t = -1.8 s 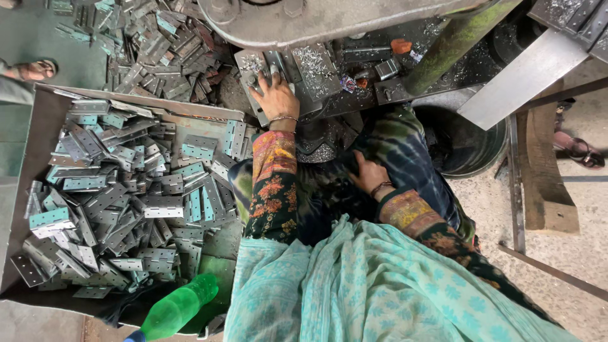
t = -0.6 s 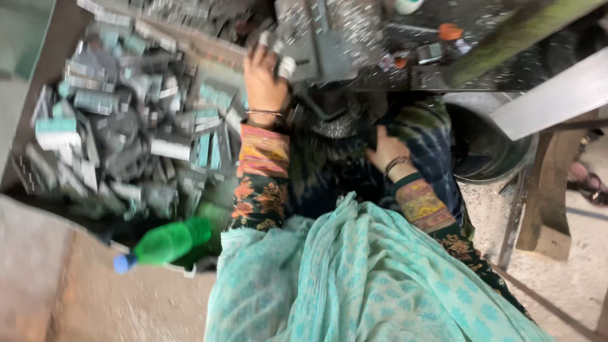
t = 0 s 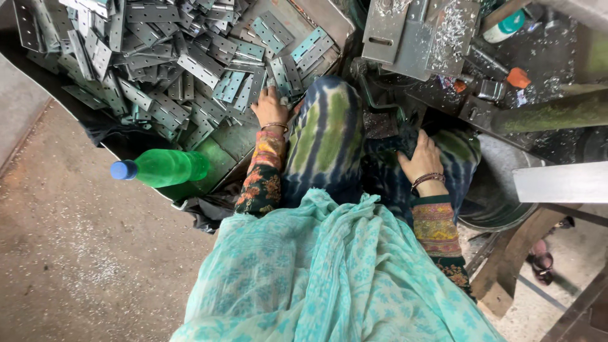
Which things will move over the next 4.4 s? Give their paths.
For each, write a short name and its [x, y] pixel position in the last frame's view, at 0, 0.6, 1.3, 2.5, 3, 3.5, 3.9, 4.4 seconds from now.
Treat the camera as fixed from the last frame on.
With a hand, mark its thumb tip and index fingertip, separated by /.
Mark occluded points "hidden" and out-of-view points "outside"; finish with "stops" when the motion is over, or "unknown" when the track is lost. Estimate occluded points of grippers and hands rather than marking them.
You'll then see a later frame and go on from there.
steel hinge with teal side: hidden [225, 53] [413, 45] [415, 42] [416, 43] [409, 29] [410, 27] [411, 23]
left hand: [279, 103]/[273, 87] [240, 80]/[228, 57] [394, 60]/[397, 44] [400, 76]/[405, 54] [388, 80]/[393, 66] [391, 76]/[389, 60] [399, 71]/[392, 53] [394, 65]/[390, 55]
right hand: [399, 155]/[424, 128] [398, 154]/[422, 130] [400, 155]/[425, 127] [401, 144]/[428, 120] [404, 103]/[431, 56] [411, 100]/[424, 58] [400, 113]/[429, 68] [402, 157]/[431, 126]

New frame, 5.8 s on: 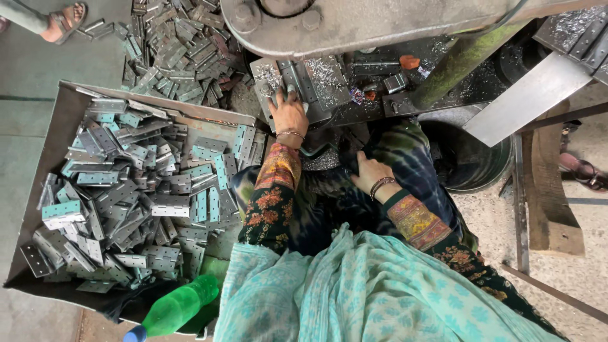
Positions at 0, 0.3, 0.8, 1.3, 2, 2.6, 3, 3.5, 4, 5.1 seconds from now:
steel hinge with teal side: [295, 82] [291, 74] [288, 77] [288, 73] [287, 73] [302, 100] [310, 103] [333, 101] [307, 99] [297, 87]
left hand: [301, 107]/[296, 98] [302, 103]/[295, 95] [295, 98]/[291, 89] [300, 98]/[292, 86] [300, 92]/[290, 82] [308, 129]/[304, 116] [306, 122]/[304, 109] [311, 113]/[311, 103] [308, 118]/[298, 101] [310, 114]/[300, 110]
right hand: [355, 178]/[362, 154] [353, 181]/[360, 157] [353, 181]/[361, 155] [354, 176]/[362, 151] [351, 179]/[360, 157] [354, 175]/[363, 150] [350, 173]/[361, 149] [339, 115]/[344, 102] [328, 122]/[316, 107] [356, 180]/[362, 153]

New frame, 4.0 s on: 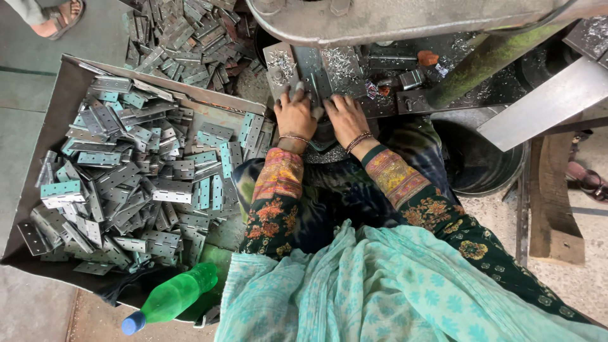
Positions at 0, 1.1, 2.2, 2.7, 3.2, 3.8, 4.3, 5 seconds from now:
steel hinge with teal side: [315, 91] [305, 77] [304, 65] [303, 64] [303, 63] [300, 54] [298, 62] [298, 62]
teal and grey steel hinge: [230, 159] [230, 159] [230, 159] [230, 159] [230, 159] [230, 159] [230, 159] [214, 151]
left hand: [317, 112]/[307, 93] [318, 107]/[308, 102] [310, 99]/[306, 86] [310, 88]/[305, 79] [314, 92]/[307, 82] [301, 96]/[292, 77] [231, 178]/[219, 171] [230, 158]/[207, 148]
right hand: [338, 118]/[326, 101] [360, 178]/[367, 151] [359, 178]/[367, 153] [358, 177]/[369, 154] [362, 177]/[371, 151] [357, 178]/[367, 153] [351, 181]/[361, 155] [349, 181]/[358, 155]

